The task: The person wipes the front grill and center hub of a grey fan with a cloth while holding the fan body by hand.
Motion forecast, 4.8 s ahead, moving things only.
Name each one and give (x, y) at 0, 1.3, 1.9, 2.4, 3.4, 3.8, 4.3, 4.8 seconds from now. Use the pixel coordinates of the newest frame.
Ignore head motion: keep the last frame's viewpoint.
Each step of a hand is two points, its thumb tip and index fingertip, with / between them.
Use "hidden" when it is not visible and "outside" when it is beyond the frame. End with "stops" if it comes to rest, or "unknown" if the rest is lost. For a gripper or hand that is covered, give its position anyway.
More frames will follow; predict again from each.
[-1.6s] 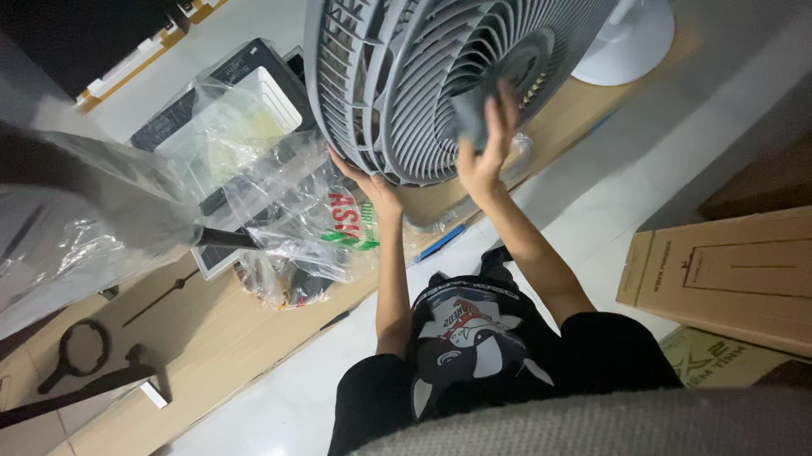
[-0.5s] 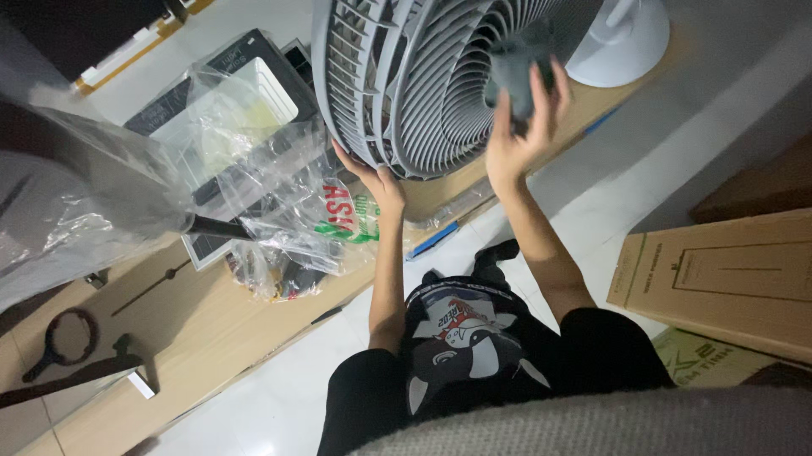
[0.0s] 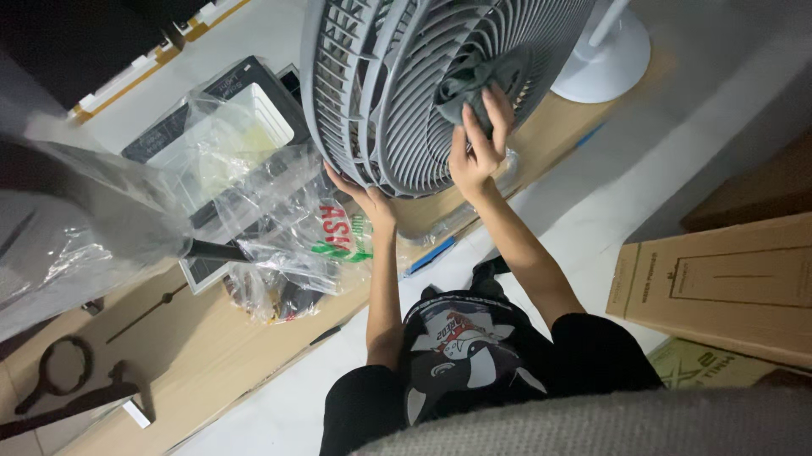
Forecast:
dark grey cloth: (477, 86) (381, 170) (468, 91) (381, 181) (440, 188) (414, 165) (420, 191) (402, 168)
left hand: (371, 186)/(325, 164) (365, 175)/(315, 159) (373, 189)/(327, 167) (379, 180)/(330, 166) (352, 179)/(311, 158) (341, 190)/(300, 167) (322, 185)/(293, 171) (350, 187)/(314, 187)
right hand: (465, 117)/(469, 102) (381, 193)/(379, 193) (454, 119)/(485, 93) (387, 203)/(378, 206) (428, 216)/(429, 217) (410, 179)/(410, 176) (423, 214)/(416, 215) (403, 184)/(397, 183)

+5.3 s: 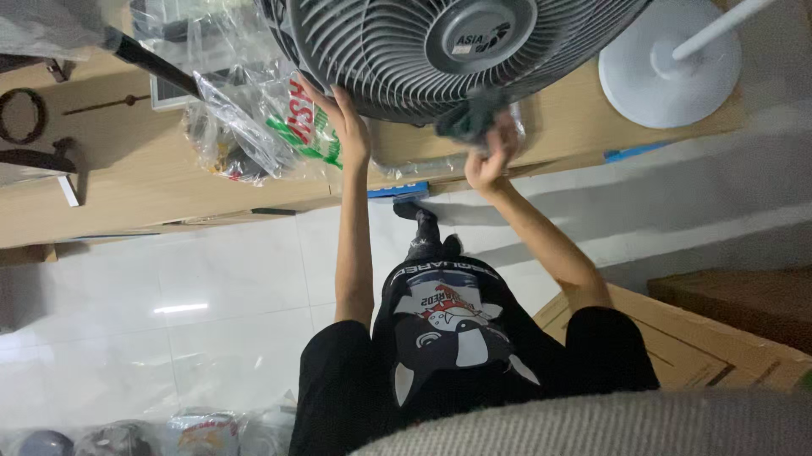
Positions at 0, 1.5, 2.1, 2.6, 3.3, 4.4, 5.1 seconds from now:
dark grey cloth: (472, 118) (461, 101) (460, 81) (487, 122) (531, 93) (626, 51) (613, 11)
left hand: (336, 89)/(300, 74) (342, 101)/(301, 86) (338, 100)/(298, 85) (333, 101)/(293, 86) (320, 106)/(282, 90) (462, 101)/(466, 86) (460, 103)/(462, 88)
right hand: (466, 142)/(465, 137) (450, 126)/(434, 117) (455, 95)/(465, 84) (475, 149)/(464, 142) (520, 117)/(510, 109) (616, 69)/(654, 51) (576, 39)/(585, 31)

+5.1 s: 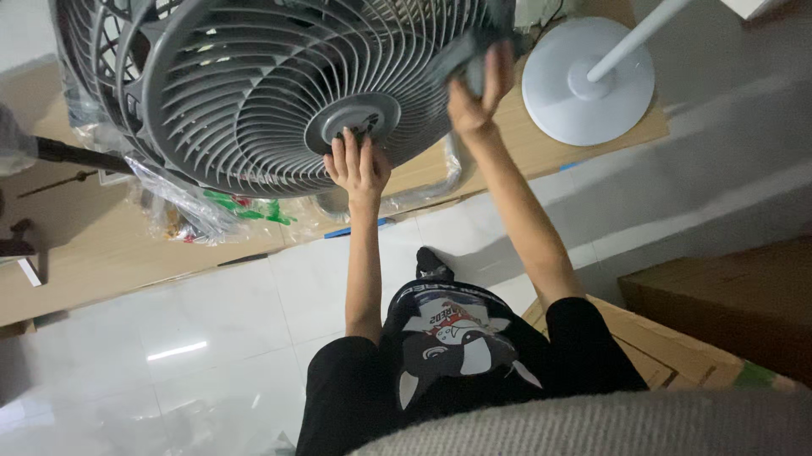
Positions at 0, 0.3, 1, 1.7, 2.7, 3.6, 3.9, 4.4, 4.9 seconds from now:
dark grey cloth: (472, 57) (510, 41) (456, 49) (393, 57) (487, 208) (252, 62) (359, 74) (259, 116) (300, 106)
left hand: (368, 147)/(364, 135) (367, 144)/(363, 136) (365, 147)/(363, 130) (230, 143)/(176, 116) (236, 147)/(185, 113) stops
right hand: (449, 83)/(449, 78) (483, 68)/(538, 59) unknown

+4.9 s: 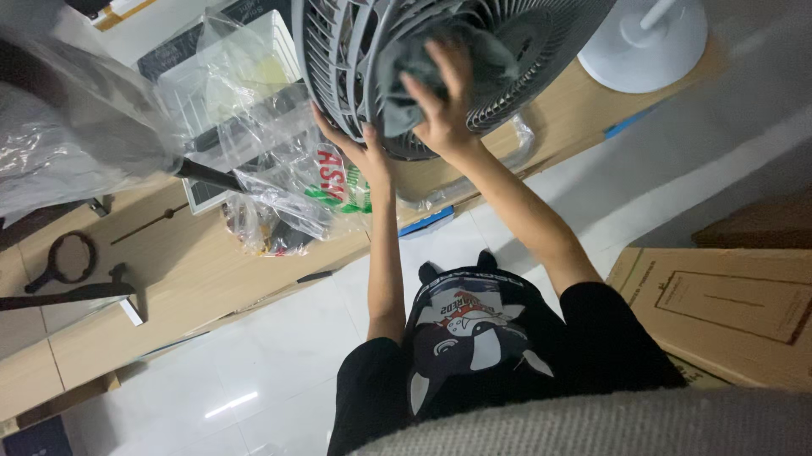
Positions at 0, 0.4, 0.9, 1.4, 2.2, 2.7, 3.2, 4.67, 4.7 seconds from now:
dark grey cloth: (438, 73) (425, 115) (433, 101) (449, 117) (428, 157) (448, 118) (446, 159) (466, 101) (465, 103)
left hand: (368, 125)/(312, 106) (366, 127)/(311, 107) (340, 129)/(316, 103) (342, 123)/(315, 95) (340, 117)/(311, 90) (337, 118)/(311, 92) (333, 121)/(306, 94) (328, 123)/(298, 97) (327, 122)/(298, 96)
right hand: (389, 102)/(410, 75) (409, 141)/(408, 135) (396, 120)/(407, 111) (428, 132)/(438, 121) (413, 175)/(401, 182) (415, 139)/(412, 136) (432, 173)/(418, 179) (457, 118)/(466, 105) (451, 123)/(459, 111)

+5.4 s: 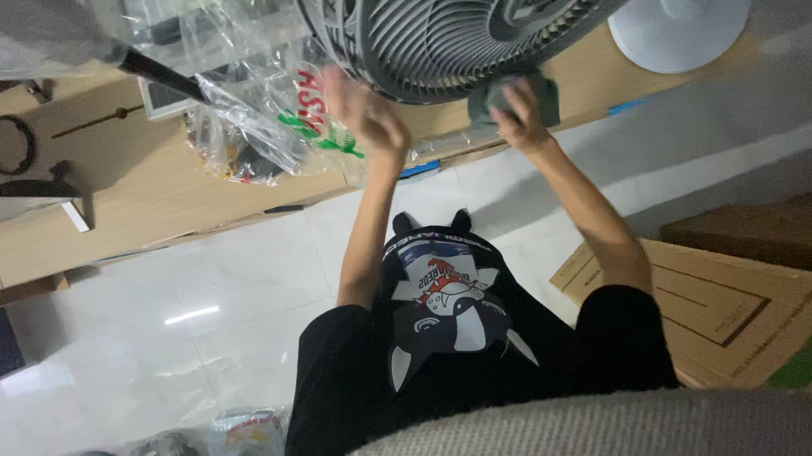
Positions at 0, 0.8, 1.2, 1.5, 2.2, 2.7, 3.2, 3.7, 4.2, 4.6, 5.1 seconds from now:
dark grey cloth: (513, 100) (527, 101) (526, 59) (562, 59) (551, 129) (599, 101) outside outside (688, 175) (750, 233) (766, 259)
left hand: (374, 85)/(357, 67) (440, 84)/(438, 62) (441, 84)/(437, 63) (450, 91)/(450, 69) (533, 137)/(534, 113) (562, 107)/(572, 83) (488, 73)/(479, 56) (498, 80)/(494, 59) (621, 151)/(628, 135) (723, 163)/(735, 155) (772, 190)/(786, 187)
right hand: (488, 108)/(485, 109) (512, 118)/(511, 108) (517, 68)/(556, 57) (540, 65)/(599, 46) (553, 155)/(573, 129) (590, 110)/(619, 76) outside outside (711, 189)/(704, 167) (767, 250)/(787, 241) (775, 268)/(805, 263)

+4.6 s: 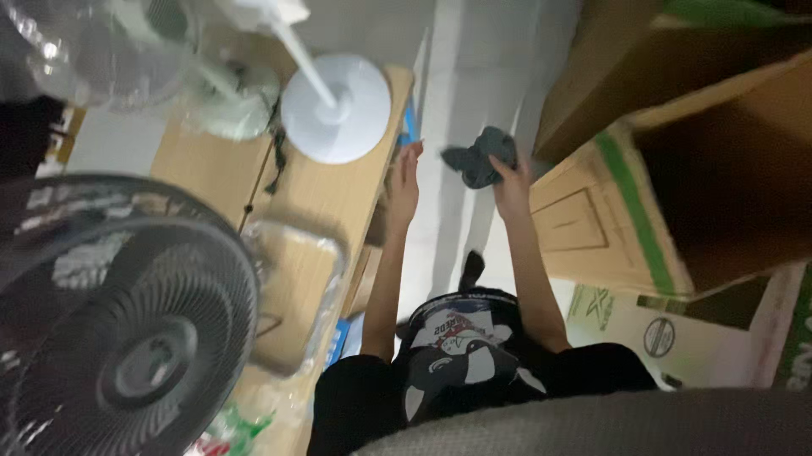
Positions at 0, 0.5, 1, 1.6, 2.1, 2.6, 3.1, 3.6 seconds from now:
dark grey cloth: (482, 157) (497, 163) (488, 126) (415, 88) (303, 74) (230, 90) (173, 115) (148, 156)
left hand: (411, 158)/(416, 145) (437, 146)/(446, 132) (431, 112)/(441, 99) (342, 87)/(350, 73) (256, 108)/(260, 92) (199, 154)/(197, 140) (182, 189)/(175, 181) (144, 229)/(141, 220)
right hand: (496, 156)/(502, 137) (503, 163)/(514, 140) (490, 128)/(507, 105) (417, 84)/(431, 53) (301, 60)/(293, 33) (219, 81)/(203, 63) (152, 103)/(142, 104) (125, 137)/(121, 146)

